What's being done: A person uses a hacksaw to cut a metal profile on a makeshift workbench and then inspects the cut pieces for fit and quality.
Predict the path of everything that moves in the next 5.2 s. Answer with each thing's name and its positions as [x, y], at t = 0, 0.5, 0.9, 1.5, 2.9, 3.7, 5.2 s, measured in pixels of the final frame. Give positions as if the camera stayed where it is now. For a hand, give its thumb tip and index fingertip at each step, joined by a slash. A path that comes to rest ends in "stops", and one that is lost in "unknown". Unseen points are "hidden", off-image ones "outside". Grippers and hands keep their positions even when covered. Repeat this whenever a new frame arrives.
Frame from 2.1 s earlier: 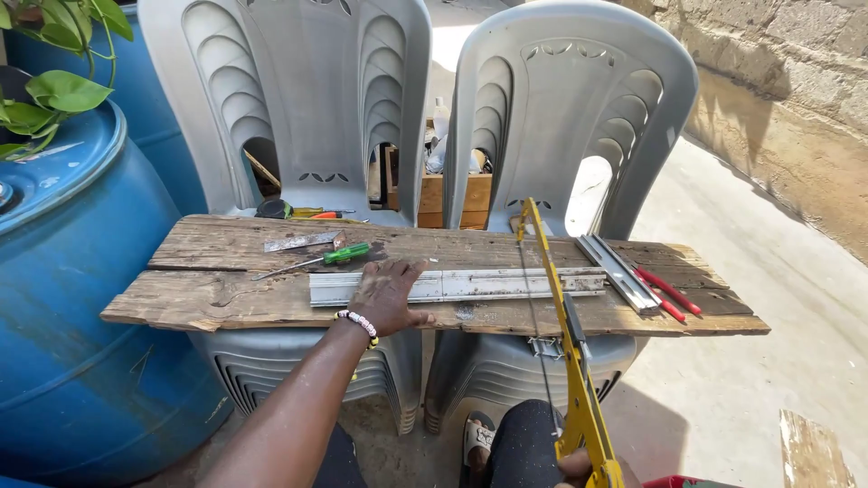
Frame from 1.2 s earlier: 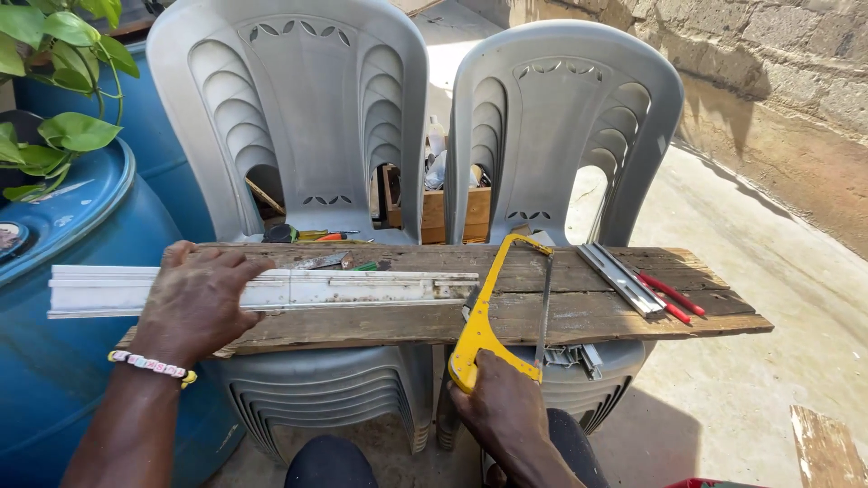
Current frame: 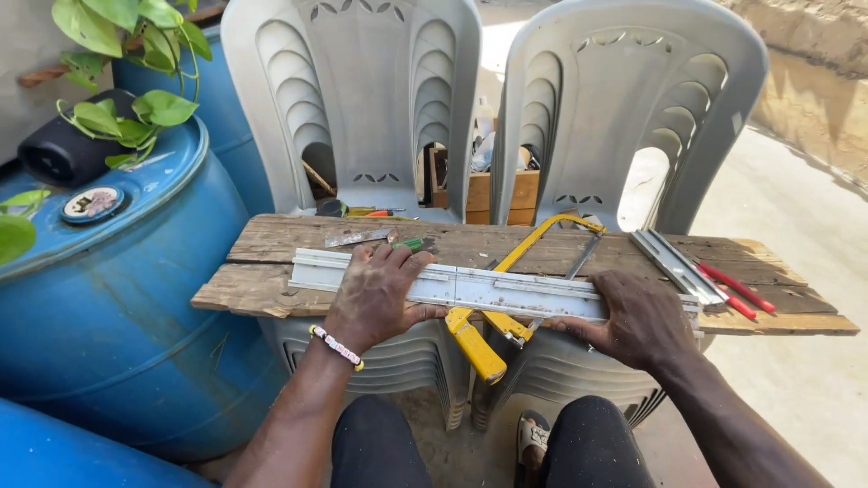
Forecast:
long white metal profile: [495, 291] [490, 300] [488, 289] [483, 274] [472, 267] [509, 242] [466, 263]
left hand: [452, 312]/[434, 253] [444, 321]/[412, 264] [447, 318]/[416, 252] [447, 286]/[409, 244] [397, 268]/[365, 220] [438, 259]/[380, 220] [393, 317]/[346, 287]
right hand: [559, 317]/[593, 279] [543, 330]/[588, 301] [550, 320]/[586, 284] [552, 306]/[597, 298] [579, 296]/[608, 301] [482, 265]/[513, 234] [493, 268]/[509, 231]

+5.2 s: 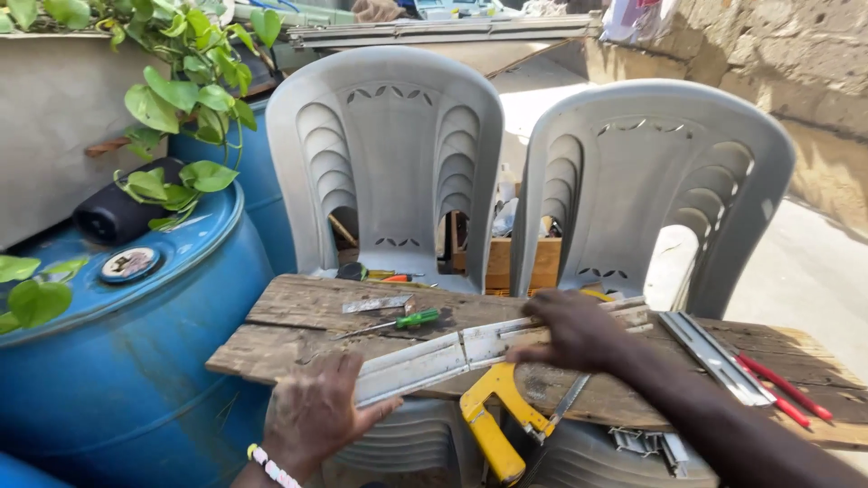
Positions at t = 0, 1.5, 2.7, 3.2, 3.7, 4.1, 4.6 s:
long white metal profile: [481, 346] [425, 342] [397, 353] [392, 356] [404, 358] [413, 355] [398, 354]
left hand: [402, 400]/[356, 363] [258, 343]/[288, 341] [219, 362]/[242, 377] [223, 349]/[233, 362] [253, 378]/[266, 390] [303, 422]/[296, 401] [280, 408]/[278, 410]
right hand: [510, 355]/[527, 312] [480, 306]/[515, 331] [391, 301]/[406, 281] [398, 307]/[407, 293] [397, 318]/[406, 304] [408, 313]/[411, 300] [409, 310]/[405, 302]

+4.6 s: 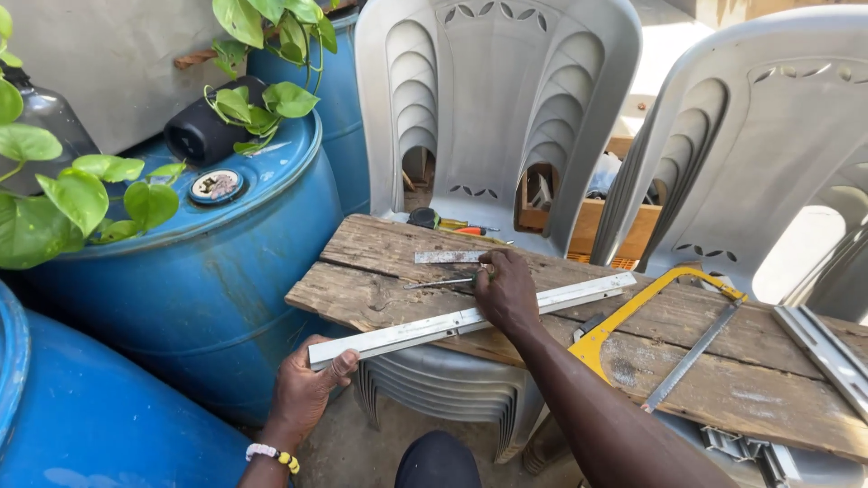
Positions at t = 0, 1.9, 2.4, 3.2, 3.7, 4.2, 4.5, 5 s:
long white metal profile: [475, 319] [660, 399] [694, 436] [657, 413] [679, 413] [456, 363] [410, 303] [407, 307]
left hand: [357, 358]/[352, 358] [460, 265]/[466, 287] outside/[727, 385] [716, 440]/[710, 420] [729, 460]/[732, 437] [439, 366]/[458, 320] [316, 289]/[360, 264] [234, 269]/[256, 255]

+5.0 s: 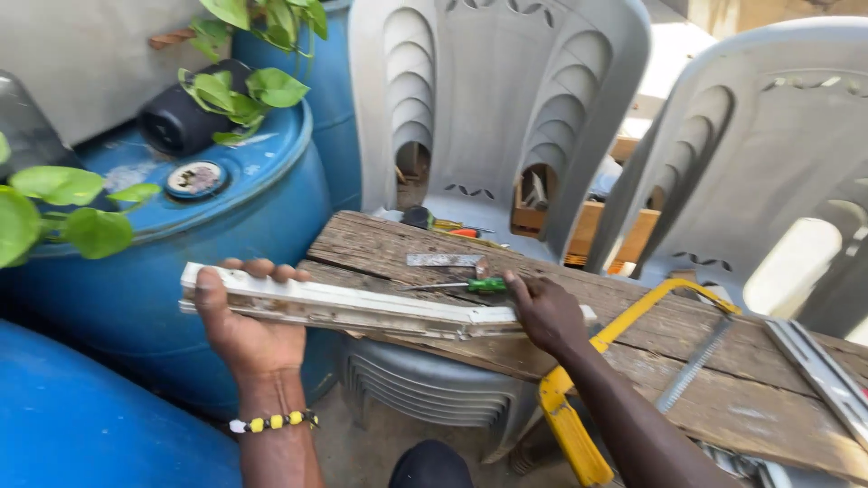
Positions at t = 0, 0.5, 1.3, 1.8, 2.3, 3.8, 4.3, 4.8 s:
long white metal profile: [393, 312] [387, 311] [391, 315] [399, 296] [405, 309] [387, 335] [393, 333] [500, 371]
left hand: [205, 269]/[231, 253] [190, 267]/[244, 275] [220, 246]/[256, 264] [274, 207]/[277, 229] [261, 214]/[257, 212] [246, 234]/[267, 255] [213, 223]/[235, 242] [265, 247]/[325, 241]
right hand: [506, 266]/[509, 290] [648, 96]/[651, 82] [571, 151]/[614, 110] [477, 266]/[497, 242] [503, 234]/[536, 190] [495, 292]/[498, 311] [623, 275]/[632, 263] outside

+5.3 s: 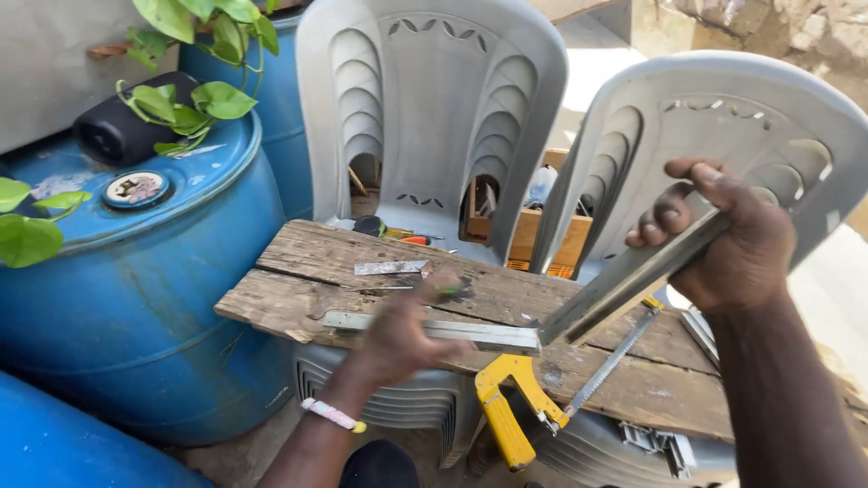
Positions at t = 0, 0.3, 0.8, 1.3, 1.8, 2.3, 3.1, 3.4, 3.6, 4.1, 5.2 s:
long white metal profile: [481, 335] [466, 317] [472, 285] [449, 318] [462, 315] [446, 304] [470, 309] [481, 305] [476, 304] [475, 316] [465, 325]
left hand: [451, 318]/[424, 265] [499, 348]/[465, 324] [521, 294]/[484, 269] [508, 117]/[453, 65] [257, 226]/[268, 208] [242, 252]/[282, 264] [370, 272]/[385, 294] [464, 306]/[463, 311] [481, 347]/[477, 348] [409, 323]/[420, 330] [313, 285]/[358, 296]
right hand: [707, 176]/[672, 166] [661, 118]/[624, 133] [711, 93]/[670, 135] outside/[633, 12] [455, 321]/[454, 299] [460, 183]/[469, 185] [401, 263]/[427, 233] [408, 267]/[428, 237] [424, 266]/[424, 244] [498, 264]/[508, 304] [504, 277]/[505, 299]

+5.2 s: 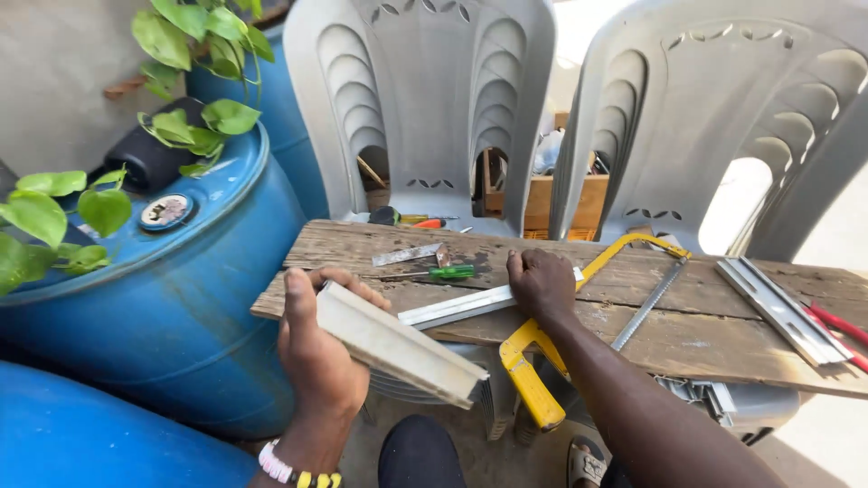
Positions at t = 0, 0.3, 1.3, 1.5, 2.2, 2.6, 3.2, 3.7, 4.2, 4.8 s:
long white metal profile: [481, 302] [493, 296] [483, 313] [482, 307] [494, 287] [492, 288] [507, 307] [528, 305] [529, 315] [537, 318]
short white metal profile piece: [400, 346] [430, 317] [608, 272] [606, 285] [604, 297] stops
left hand: [312, 279]/[359, 285] [321, 248]/[371, 255] [493, 316]/[478, 292] [496, 311]/[474, 292] [528, 305]/[478, 297] [499, 286]/[499, 281] [501, 307]/[509, 289] [526, 325]/[529, 299] [529, 323]/[522, 312] [519, 321]/[525, 310]
right hand: [515, 251]/[520, 272] [521, 256]/[526, 258] [593, 312]/[630, 296] [608, 322]/[644, 304] [598, 332]/[594, 322] [566, 384]/[549, 373] [585, 382]/[580, 364] [635, 348]/[618, 354] [642, 351]/[604, 344] [649, 338]/[599, 382]

